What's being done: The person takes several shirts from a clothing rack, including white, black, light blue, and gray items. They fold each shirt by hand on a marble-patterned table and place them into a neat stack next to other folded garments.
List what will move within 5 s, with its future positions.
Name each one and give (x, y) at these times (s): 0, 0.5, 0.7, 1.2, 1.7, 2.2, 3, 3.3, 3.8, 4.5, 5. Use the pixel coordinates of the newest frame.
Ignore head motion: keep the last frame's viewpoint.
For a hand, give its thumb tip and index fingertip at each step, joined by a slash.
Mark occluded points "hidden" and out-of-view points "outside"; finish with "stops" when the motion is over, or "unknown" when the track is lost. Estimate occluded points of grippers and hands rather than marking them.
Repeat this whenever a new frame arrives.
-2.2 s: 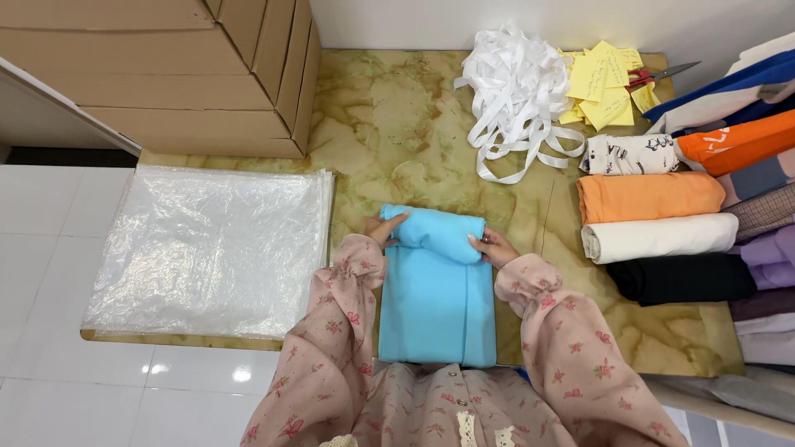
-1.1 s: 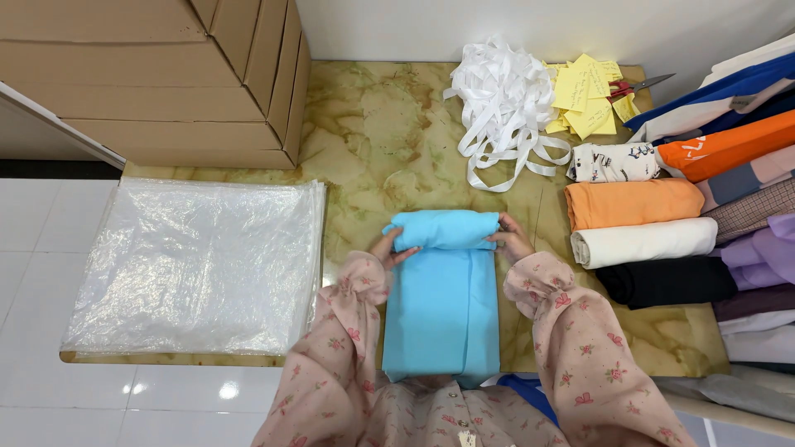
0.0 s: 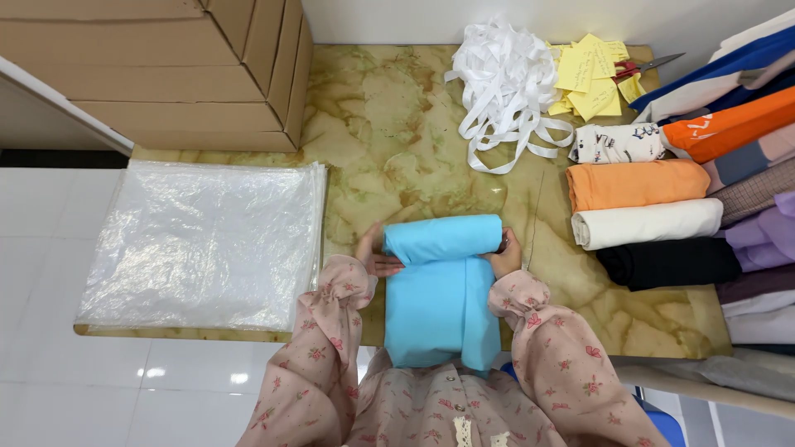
light blue shirt: (442, 286) (440, 288) (431, 279) (426, 279) (428, 288) (426, 297) (428, 308) (445, 314) (487, 312) (645, 338) (638, 334)
rolled black shirt: (668, 263) (668, 263) (668, 263) (668, 263) (668, 263) (668, 263) (668, 263) (668, 263) (668, 263) (668, 263) (692, 261)
left hand: (379, 220)/(388, 250) (406, 242)/(388, 233) (396, 238)/(385, 227) (382, 238)/(368, 245) (381, 271)/(371, 262) (362, 300)/(367, 300) (425, 323)/(428, 288) (448, 320)/(456, 295) (472, 317)/(451, 278) (586, 339)/(586, 299) (574, 342)/(579, 302)
right hand: (476, 252)/(493, 234) (482, 250)/(490, 236) (466, 252)/(481, 234) (471, 264)/(472, 250) (473, 276)/(483, 266) (468, 303)/(478, 285) (486, 313)/(487, 316) (482, 286)/(518, 283) (506, 306)/(512, 283) (680, 309)/(738, 307) (677, 253)/(696, 275)

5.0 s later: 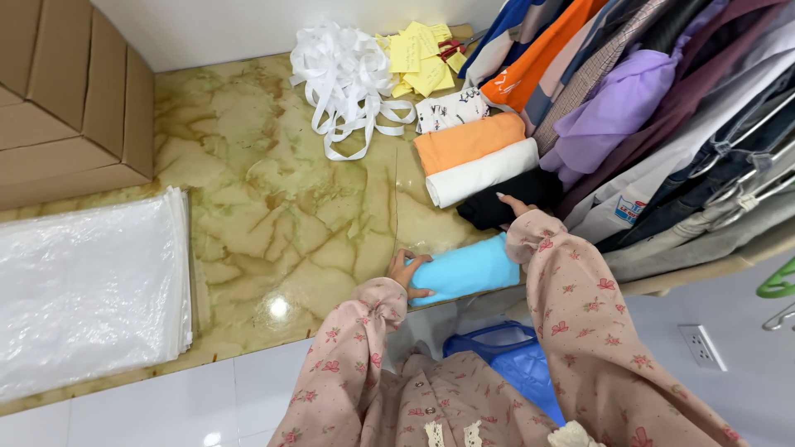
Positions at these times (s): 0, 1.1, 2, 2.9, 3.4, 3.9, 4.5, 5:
light blue shirt: (463, 269) (493, 246) (488, 237) (485, 219) stops
gray shirt: hidden hidden hidden outside outside outside outside (769, 239)
rolled black shirt: (507, 199) (476, 185) stops
left hand: (433, 294)/(432, 258) (453, 228)/(430, 225) (427, 236)/(420, 228) (679, 255)/(696, 244) (682, 232)/(688, 231) (718, 220)/(740, 201) (735, 223)/(759, 198) (770, 223)/(786, 191)
right hand: (484, 195)/(514, 210) (466, 258)/(493, 229) (483, 251)/(506, 232) (694, 262)/(750, 244) (726, 229)/(747, 211) (705, 227)/(741, 215) (712, 232)/(751, 217) (765, 253)/(771, 270)

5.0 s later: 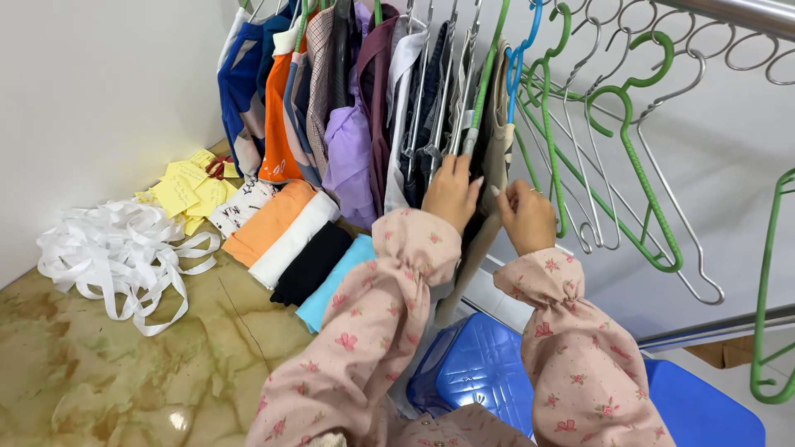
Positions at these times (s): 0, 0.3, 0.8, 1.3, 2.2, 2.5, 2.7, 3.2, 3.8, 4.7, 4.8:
gray shirt: (465, 205) (466, 217) (449, 248) (441, 290) (419, 343) (400, 374) outside outside outside outside outside
left hand: (479, 181)/(469, 159) (483, 154)/(479, 138) (467, 175)/(472, 170) (459, 229)/(457, 235) (432, 282)/(429, 276) (400, 276)/(392, 254) (353, 324)/(353, 304) outside outside outside outside
right hand: (498, 195)/(508, 204) (503, 198)/(513, 209) (507, 200)/(518, 214) (490, 205)/(501, 218) (424, 292)/(434, 277) (411, 312)/(434, 275) (371, 341)/(384, 310) outside outside outside outside

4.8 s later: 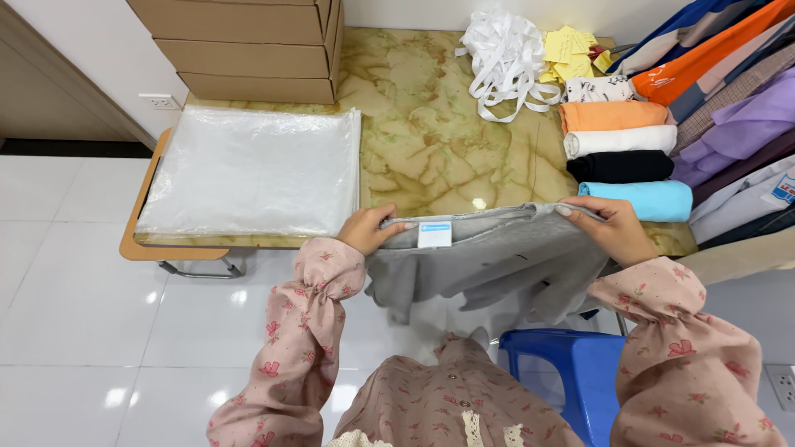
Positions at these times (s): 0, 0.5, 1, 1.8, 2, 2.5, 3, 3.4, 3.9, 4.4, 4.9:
gray shirt: (487, 261) (487, 264) (463, 267) (456, 262) (451, 274) (464, 295) (449, 274) (433, 256) (435, 266) (435, 255) (434, 252)
left hand: (407, 227)/(389, 226) (387, 235)/(368, 242) (331, 220)/(325, 215) (425, 208)/(408, 215) (460, 228)/(463, 250) (466, 264)/(448, 198) (469, 226)/(483, 215) (445, 202)/(445, 197) (403, 195)/(398, 201) (383, 179)/(379, 188) (374, 177)/(366, 186)
right hand: (563, 209)/(556, 199) (590, 188)/(587, 183) (566, 242)/(550, 242) (488, 210)/(491, 218) (464, 238)/(451, 249) (480, 261)/(469, 243) (479, 253)/(507, 243) (443, 271)/(445, 257) (482, 279)/(498, 269) (496, 255)/(513, 260) (498, 268)/(507, 271)

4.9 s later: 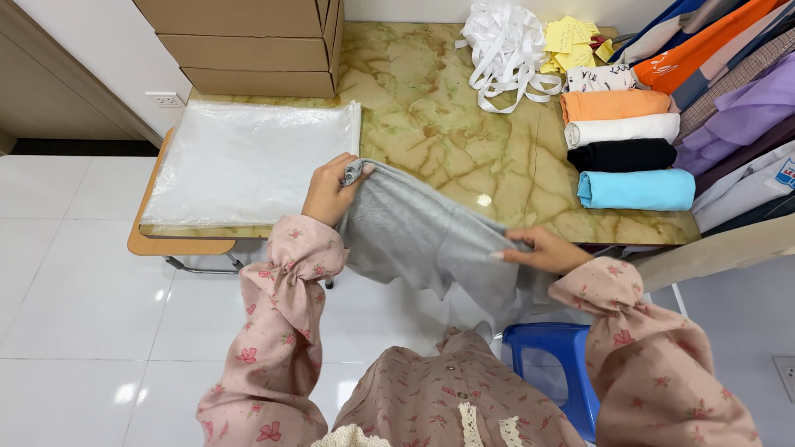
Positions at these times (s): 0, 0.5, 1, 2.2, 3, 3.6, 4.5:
gray shirt: (432, 242) (435, 242) (427, 220) (447, 232) (451, 240) (453, 210) (457, 193)
left hand: (371, 167)/(364, 176) (400, 184)/(400, 186) (347, 206)/(354, 212) (405, 221)/(418, 231) (411, 233)/(422, 232) (420, 172)/(417, 162) (411, 138)/(412, 146)
right hand: (497, 258)/(506, 262) (496, 207)/(480, 203) (497, 207)/(490, 196) (511, 209)/(508, 207) (540, 227)/(494, 246) (501, 183)/(509, 174) (495, 141)/(493, 141)

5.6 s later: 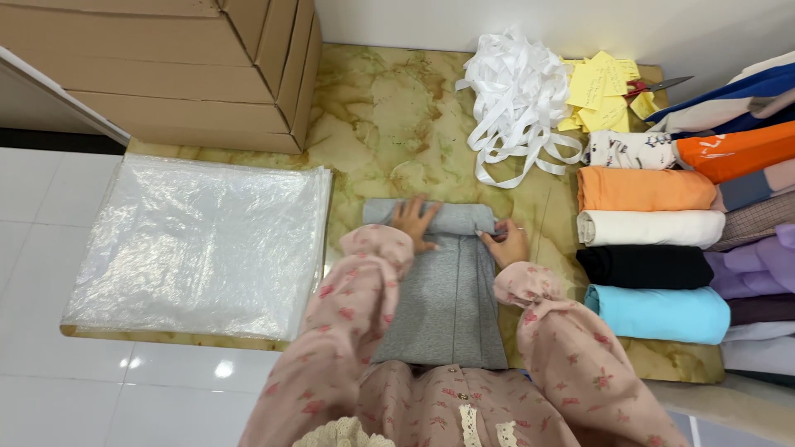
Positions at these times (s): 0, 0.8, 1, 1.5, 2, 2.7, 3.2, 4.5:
gray shirt: (437, 279) (445, 282) (448, 283) (433, 283) (436, 290) (436, 293) (435, 295) (437, 304)
left hand: (436, 250)/(441, 203) (450, 236)/(456, 221) (454, 236)/(459, 226) (419, 229)/(422, 212) (431, 263)/(426, 241) (408, 223)/(406, 222) (408, 247)/(396, 219) (416, 264)/(416, 242)
right hand: (478, 235)/(493, 228) (478, 236)/(482, 228) (467, 218)/(485, 216) (476, 232)/(485, 222) (455, 256)/(444, 229) (464, 267)/(456, 231) (461, 272)/(453, 230) (471, 275)/(462, 262)

